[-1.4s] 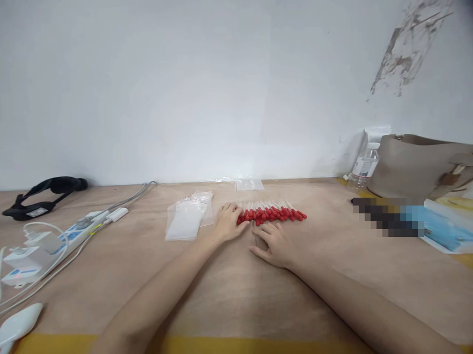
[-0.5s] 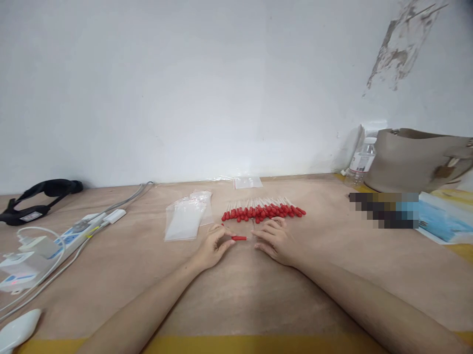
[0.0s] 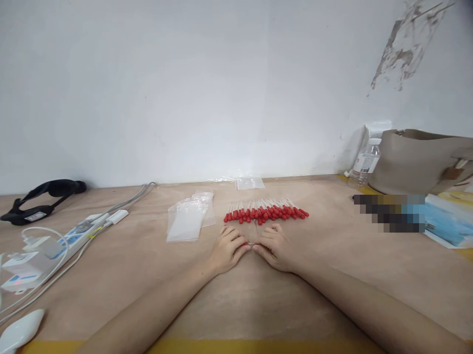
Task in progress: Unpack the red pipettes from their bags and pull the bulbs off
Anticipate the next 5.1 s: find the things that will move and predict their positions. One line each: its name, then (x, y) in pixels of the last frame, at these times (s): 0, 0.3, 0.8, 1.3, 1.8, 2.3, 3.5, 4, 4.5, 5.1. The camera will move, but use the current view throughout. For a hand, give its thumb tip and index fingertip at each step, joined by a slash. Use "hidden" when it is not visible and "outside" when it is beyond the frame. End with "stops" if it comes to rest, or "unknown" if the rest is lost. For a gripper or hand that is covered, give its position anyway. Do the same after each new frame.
red pipette bulb: (245, 245) (246, 250) (244, 255) (242, 254) (214, 223) (216, 225) hidden (220, 228) stops
clear pipette tube: (254, 245) (256, 250) (252, 254) (252, 255) (261, 227) (256, 231) hidden hidden hidden hidden
red pipette bulb: hidden hidden hidden hidden hidden hidden (235, 212) (236, 237) (245, 244) (246, 252)
clear pipette tube: hidden hidden hidden hidden hidden hidden (238, 202) (249, 232) (257, 244) (255, 252)
left hand: (249, 246)/(249, 246) (249, 249)/(244, 254) (249, 253)/(244, 259) (247, 255)/(242, 263) (212, 222)/(218, 226) (219, 225)/(219, 226) (241, 210)/(239, 215) (231, 239)/(228, 240) (243, 252)/(245, 238) (250, 253)/(245, 256)
right hand: (256, 247)/(256, 249) (256, 250)/(255, 252) (258, 254)/(256, 253) (263, 256)/(253, 254) (270, 235)/(260, 225) (257, 229)/(256, 233) (266, 239)/(269, 245) (262, 243)/(258, 222) (260, 246)/(256, 245) (256, 252)/(256, 253)

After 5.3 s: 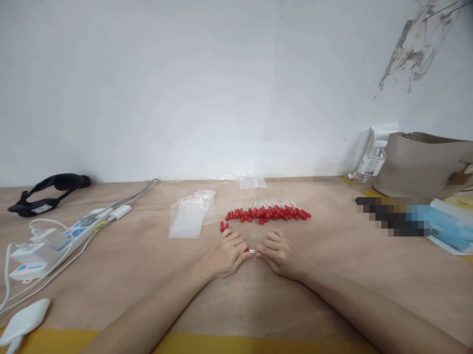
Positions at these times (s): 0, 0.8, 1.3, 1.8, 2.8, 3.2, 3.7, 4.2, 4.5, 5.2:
red pipette bulb: (246, 251) (212, 221) (213, 221) (214, 223) (216, 226) stops
clear pipette tube: (254, 252) (257, 227) hidden hidden hidden hidden hidden hidden hidden hidden
red pipette bulb: hidden hidden hidden (237, 210) (240, 238) (246, 248) (240, 247) (208, 217) (209, 222) hidden
clear pipette tube: hidden hidden hidden (241, 202) (253, 239) (255, 248) (260, 248) (262, 230) (256, 230) hidden
left hand: (251, 254)/(245, 257) (214, 222)/(215, 219) (216, 220)/(218, 217) (246, 212)/(240, 212) (236, 242)/(235, 237) (251, 253)/(253, 248) (241, 249)/(237, 258) (211, 219)/(211, 217) (214, 220)/(213, 223) (236, 217)/(232, 217)
right hand: (260, 253)/(256, 253) (260, 228)/(259, 232) (247, 241)/(254, 238) (270, 238)/(271, 242) (260, 249)/(255, 233) (258, 249)/(257, 252) (270, 248)/(266, 248) (268, 230)/(263, 229) (259, 227)/(258, 228) (263, 235)/(265, 233)

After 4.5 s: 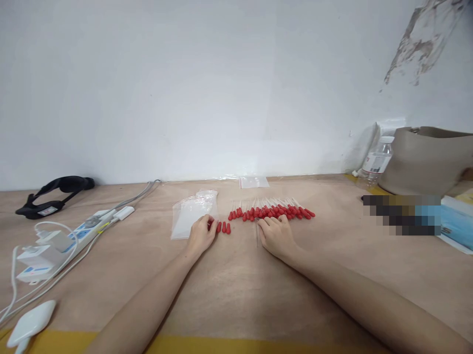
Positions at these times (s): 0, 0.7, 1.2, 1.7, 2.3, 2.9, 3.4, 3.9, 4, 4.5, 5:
red pipette bulb: hidden (232, 215) (231, 213) (245, 244) (248, 252) (215, 226) (211, 222) hidden hidden hidden (210, 225)
clear pipette tube: hidden hidden (242, 203) (258, 245) (257, 253) (268, 229) (259, 231) hidden hidden hidden hidden
red pipette bulb: hidden hidden hidden hidden hidden hidden hidden (235, 211) (234, 210) (223, 202) (234, 244)
left hand: (216, 221)/(215, 224) (238, 217)/(234, 218) (235, 214)/(233, 217) (244, 247)/(243, 243) (251, 253)/(248, 257) (221, 224)/(223, 229) (218, 221)/(218, 221) (237, 212)/(237, 208) (238, 212)/(236, 207) (230, 209)/(226, 204) (238, 246)/(240, 239)
right hand: (262, 227)/(260, 228) (266, 236)/(268, 233) (279, 233)/(274, 223) (262, 247)/(257, 245) (262, 252)/(260, 253) (277, 235)/(268, 228) (262, 227)/(259, 229) (253, 238)/(257, 233) (252, 240)/(257, 234) (254, 241)/(255, 230) (266, 247)/(262, 227)

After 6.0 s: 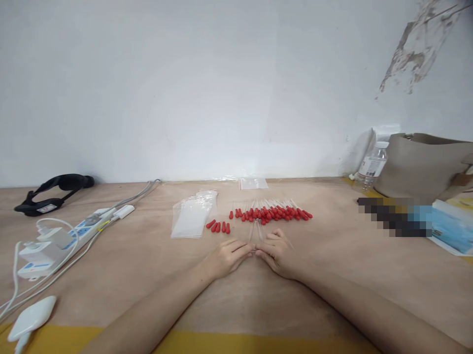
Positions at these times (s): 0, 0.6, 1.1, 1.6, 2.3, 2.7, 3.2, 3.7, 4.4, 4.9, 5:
red pipette bulb: (248, 249) (242, 249) (212, 214) (218, 218) hidden hidden hidden hidden hidden hidden hidden
clear pipette tube: (257, 248) (256, 249) (260, 229) (257, 233) hidden hidden hidden hidden hidden hidden hidden
red pipette bulb: (231, 214) (231, 214) (231, 214) (231, 214) (227, 211) (245, 241) (247, 246) (246, 248) (204, 215) hidden hidden
clear pipette tube: hidden hidden hidden hidden (232, 199) (255, 242) (255, 248) (254, 250) (270, 229) (268, 229) hidden
left hand: (249, 256)/(256, 248) (241, 252)/(249, 247) (215, 217)/(217, 212) (225, 215)/(223, 216) (228, 207)/(223, 210) (244, 245)/(242, 244) (250, 248)/(249, 246) (249, 251)/(244, 251) (207, 217)/(206, 212) (227, 215)/(224, 216) (232, 210)/(228, 214)
right hand: (259, 251)/(256, 251) (268, 250)/(262, 248) (263, 227)/(260, 226) (249, 237)/(253, 231) (273, 231)/(271, 223) (262, 244)/(259, 233) (259, 248)/(253, 244) (265, 249)/(256, 246) (278, 232)/(271, 229) (274, 227)/(271, 224) (273, 228)/(272, 229)

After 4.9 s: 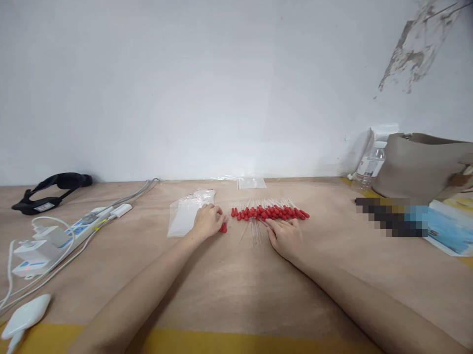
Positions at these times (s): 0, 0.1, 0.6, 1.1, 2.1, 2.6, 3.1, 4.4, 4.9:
red pipette bulb: hidden (233, 212) (228, 208) (235, 241) (242, 250) (212, 223) (213, 218) hidden hidden
clear pipette tube: hidden hidden (231, 200) (249, 240) (251, 250) (267, 228) (266, 230) hidden hidden
red pipette bulb: hidden hidden hidden hidden (235, 212) (235, 212) (235, 212) (242, 242) (245, 250)
left hand: (224, 214)/(222, 216) (230, 210)/(225, 213) (232, 208)/(228, 216) (235, 243)/(232, 246) (245, 252)/(243, 254) (215, 222)/(218, 226) (221, 217)/(219, 218) (237, 246)/(238, 247) (249, 253)/(248, 250)
right hand: (271, 227)/(268, 224) (270, 228)/(269, 229) (258, 243)/(260, 231) (258, 243)/(253, 229) (259, 252)/(254, 250) (277, 233)/(271, 228) (273, 232)/(270, 231) (261, 248)/(256, 235) (256, 250)/(252, 248)

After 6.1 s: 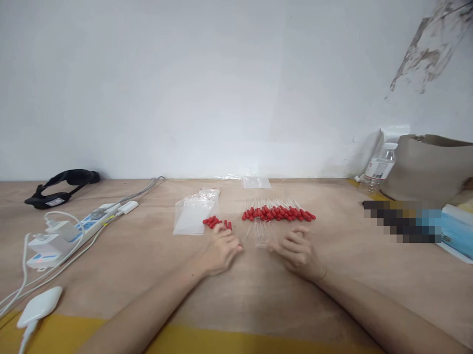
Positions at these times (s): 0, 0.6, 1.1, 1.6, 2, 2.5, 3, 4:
red pipette bulb: (239, 247) (207, 210) hidden hidden hidden hidden hidden hidden
clear pipette tube: (265, 246) (278, 233) hidden hidden hidden hidden hidden hidden
red pipette bulb: hidden (244, 216) (245, 214) (238, 230) (249, 247) (251, 252) (249, 255) (222, 207)
clear pipette tube: hidden hidden (250, 205) (254, 223) (263, 248) (259, 252) (258, 255) (272, 233)
left hand: (240, 247)/(235, 253) (213, 208)/(209, 210) (248, 219)/(241, 220) (235, 232)/(233, 232) (244, 249)/(243, 247) (254, 254)/(253, 254) (251, 257)/(248, 261) (228, 207)/(225, 209)
right hand: (279, 247)/(268, 244) (285, 233)/(280, 230) (277, 235)/(272, 234) (280, 233)/(279, 214) (266, 251)/(260, 240) (263, 253)/(259, 253) (273, 254)/(261, 253) (272, 238)/(273, 232)

